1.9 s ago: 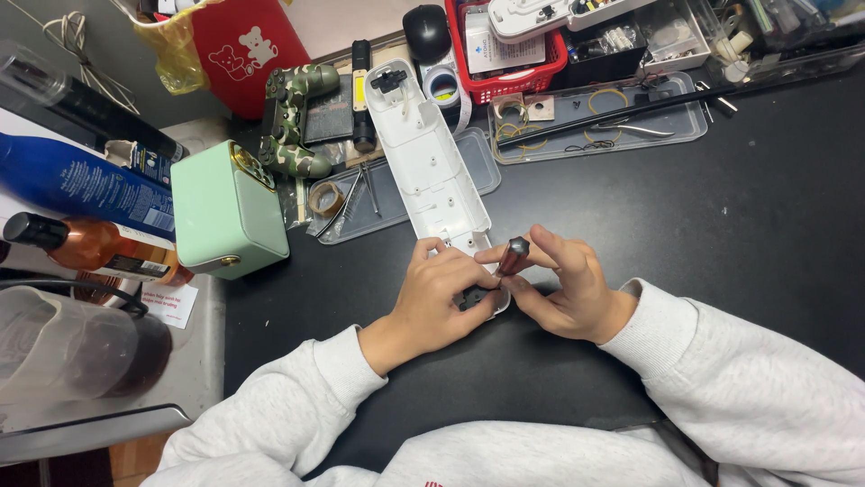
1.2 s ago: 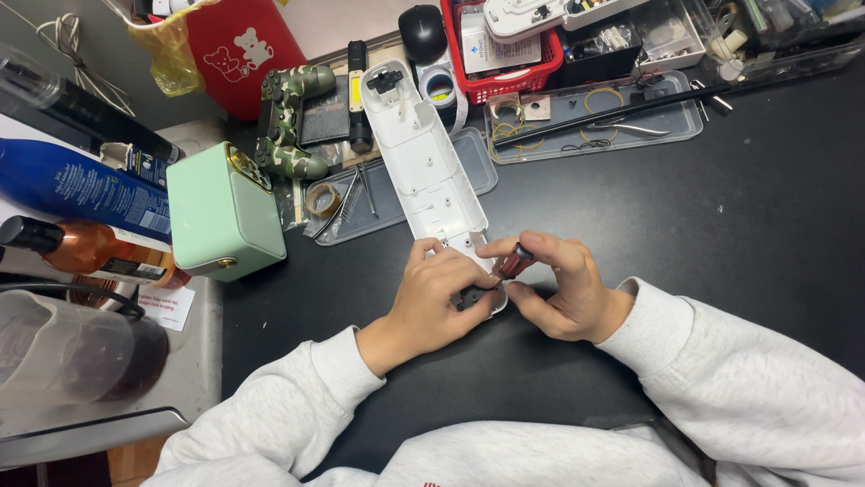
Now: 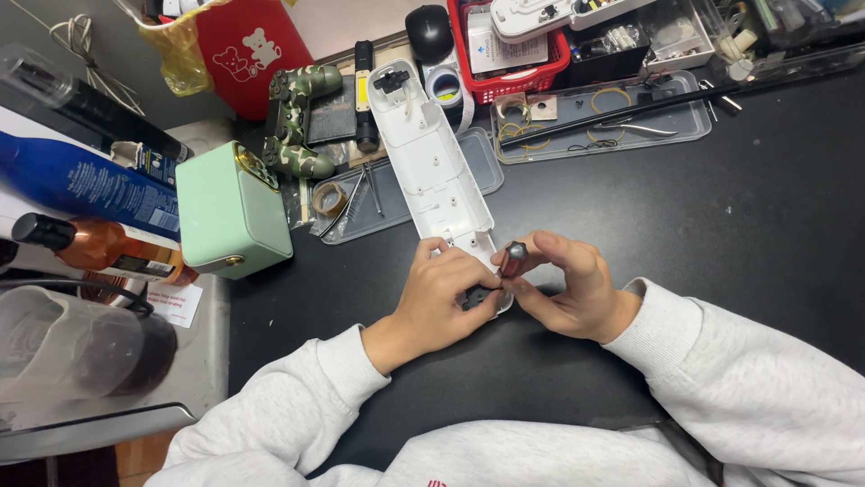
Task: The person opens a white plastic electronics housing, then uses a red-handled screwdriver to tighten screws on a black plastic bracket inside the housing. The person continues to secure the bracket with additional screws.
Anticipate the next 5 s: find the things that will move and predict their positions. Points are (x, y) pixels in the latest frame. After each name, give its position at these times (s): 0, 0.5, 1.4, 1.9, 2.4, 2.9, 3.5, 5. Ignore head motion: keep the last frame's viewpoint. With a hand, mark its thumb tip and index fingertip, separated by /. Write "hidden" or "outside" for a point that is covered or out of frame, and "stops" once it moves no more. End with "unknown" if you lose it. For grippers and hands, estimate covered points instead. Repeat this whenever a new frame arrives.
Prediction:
red-handled screwdriver: (511, 262) (514, 263) (517, 265) (519, 262) (527, 263) (529, 268) (523, 263) (525, 260)
right hand: (511, 279)/(533, 229) (518, 278)/(532, 232) (508, 280)/(529, 241) (511, 278)/(529, 231) (528, 274)/(538, 229) (525, 277)/(537, 236) (510, 279)/(539, 227) (518, 279)/(544, 228)

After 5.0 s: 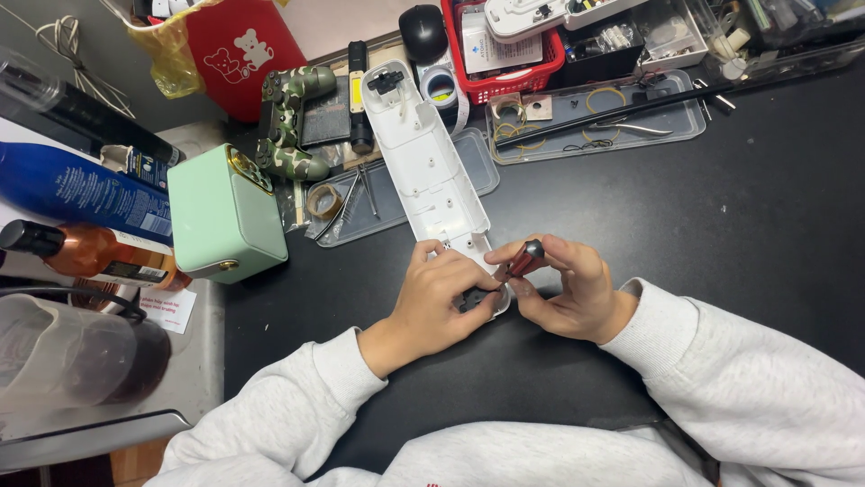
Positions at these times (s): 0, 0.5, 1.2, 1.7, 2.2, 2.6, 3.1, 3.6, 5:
red-handled screwdriver: (522, 261) (525, 263) (518, 269) (515, 270) stops
right hand: (514, 279)/(540, 229) (520, 276)/(539, 232) (517, 280)/(518, 242) (513, 279)/(508, 244) (512, 279)/(507, 244) (511, 280)/(505, 244) (510, 280)/(506, 247) (508, 280)/(503, 245) (506, 281)/(498, 247)

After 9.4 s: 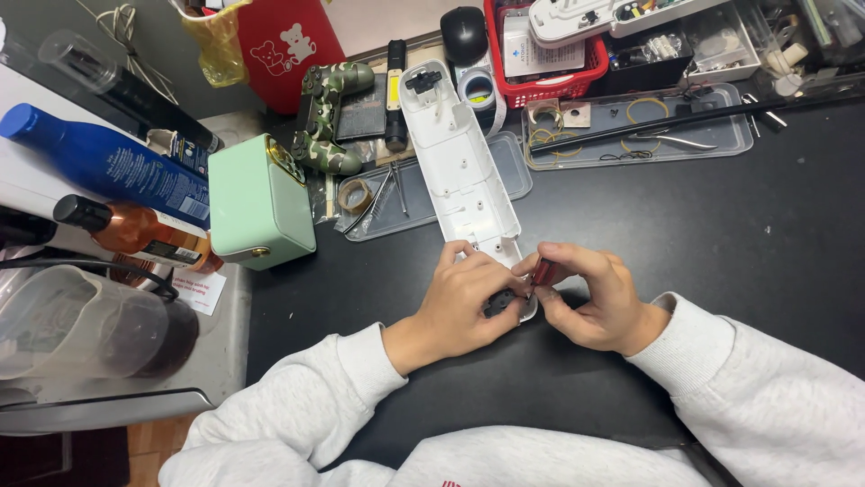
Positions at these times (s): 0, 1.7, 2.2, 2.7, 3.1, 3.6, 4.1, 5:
red-handled screwdriver: (543, 273) hidden (564, 272) (565, 276) (565, 281) (562, 278) stops
left hand: (521, 301)/(524, 294) (519, 299)/(516, 298) (521, 301)/(518, 296) (519, 302)/(517, 290) (517, 298)/(514, 292) (509, 295)/(514, 289) (505, 292)/(511, 292) (502, 293)/(510, 295)

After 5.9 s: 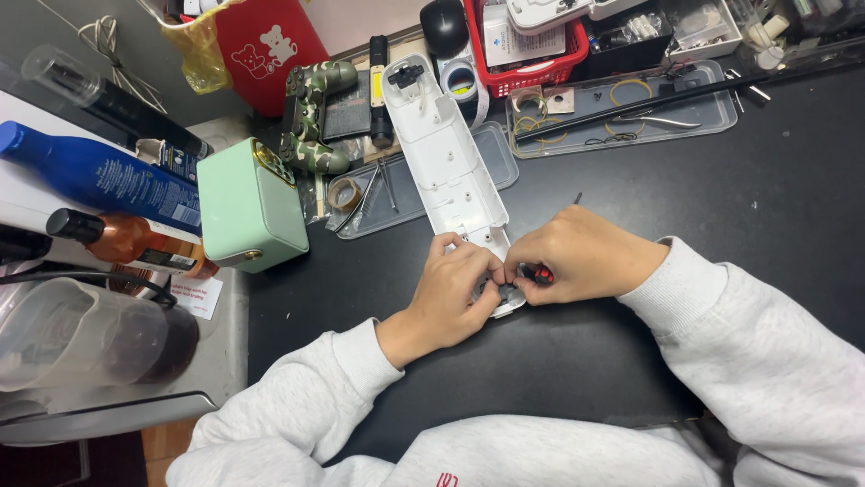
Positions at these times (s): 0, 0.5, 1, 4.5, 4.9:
red-handled screwdriver: (545, 268) (554, 263) (553, 263) hidden (684, 110)
left hand: (494, 283)/(498, 283) (502, 281)/(499, 276) (498, 276)/(499, 275) (488, 276)/(487, 282) (487, 270)/(483, 274)
right hand: (519, 280)/(520, 279) (513, 274)/(510, 272) (511, 272)/(505, 271) outside/(846, 24) (639, 134)/(754, 42)

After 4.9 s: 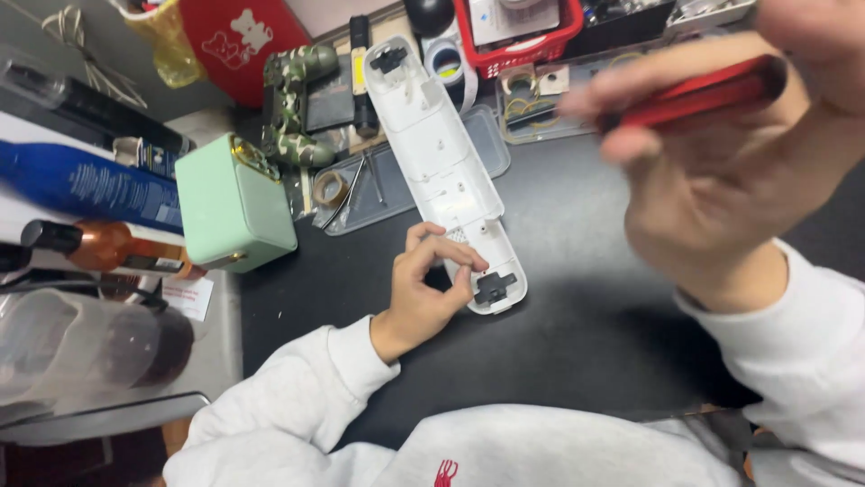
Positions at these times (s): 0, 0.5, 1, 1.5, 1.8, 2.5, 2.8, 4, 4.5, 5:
red-handled screwdriver: (683, 103) (514, 266) (511, 276) (513, 277) (510, 281) hidden hidden hidden hidden hidden
left hand: (470, 265)/(465, 270) (466, 244)/(460, 241) (482, 250)/(478, 236) (483, 253)/(484, 247) (488, 253)/(491, 247) (477, 264)/(500, 266) (469, 269)/(501, 268) (481, 263)/(491, 272) (494, 275)/(487, 274) (493, 270)/(488, 274)
right hand: (629, 130)/(775, 19) (500, 287)/(527, 226) (496, 297)/(518, 250) (498, 301)/(519, 252) (493, 303)/(517, 254) (473, 339)/(489, 302) (462, 343)/(479, 310) (459, 312)/(463, 295) (447, 317)/(446, 301) (463, 314)/(457, 300)

